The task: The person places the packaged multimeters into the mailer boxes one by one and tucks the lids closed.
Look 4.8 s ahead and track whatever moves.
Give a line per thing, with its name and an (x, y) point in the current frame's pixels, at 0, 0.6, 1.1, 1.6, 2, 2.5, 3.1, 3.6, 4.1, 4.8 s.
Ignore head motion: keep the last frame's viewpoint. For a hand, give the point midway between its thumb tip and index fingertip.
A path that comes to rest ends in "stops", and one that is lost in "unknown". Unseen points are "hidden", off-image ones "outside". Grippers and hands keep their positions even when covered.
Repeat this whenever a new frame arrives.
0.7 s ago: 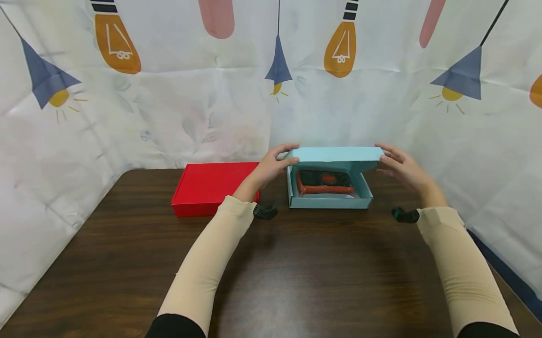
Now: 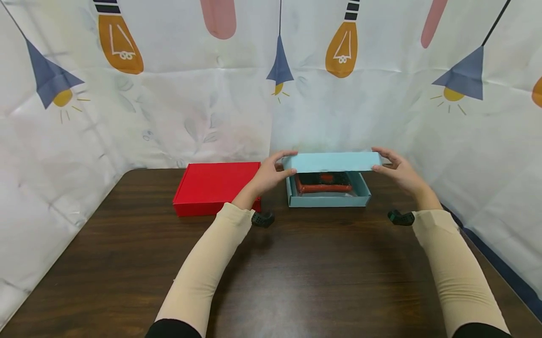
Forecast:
left hand: (289, 161) (286, 168) (286, 172) (286, 177) (286, 183) (285, 188) (291, 184) (292, 188) (294, 191) (298, 189)
right hand: (367, 156) (361, 165) (361, 168) (360, 174) (359, 180) (357, 183) (352, 186) (347, 189) (344, 189) (342, 191)

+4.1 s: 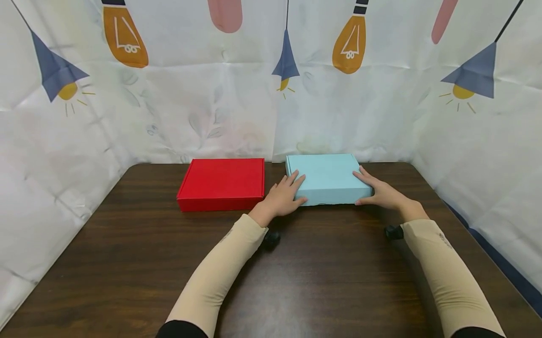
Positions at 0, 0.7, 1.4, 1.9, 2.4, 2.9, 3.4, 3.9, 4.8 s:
right hand: (348, 187) (347, 189) (348, 190) (355, 194) (364, 197) stops

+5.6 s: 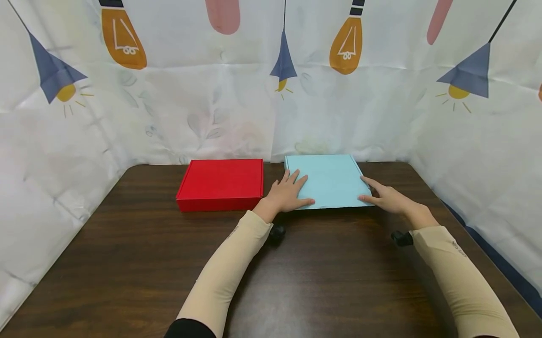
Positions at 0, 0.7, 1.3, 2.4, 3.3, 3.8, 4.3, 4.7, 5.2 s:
left hand: (303, 189) (294, 189) (283, 197) (284, 201) (284, 200) (284, 198) (291, 193) (298, 191) (302, 192)
right hand: (354, 187) (354, 187) (355, 187) (355, 187) (356, 188) (355, 190) (349, 191) (343, 191) (341, 190)

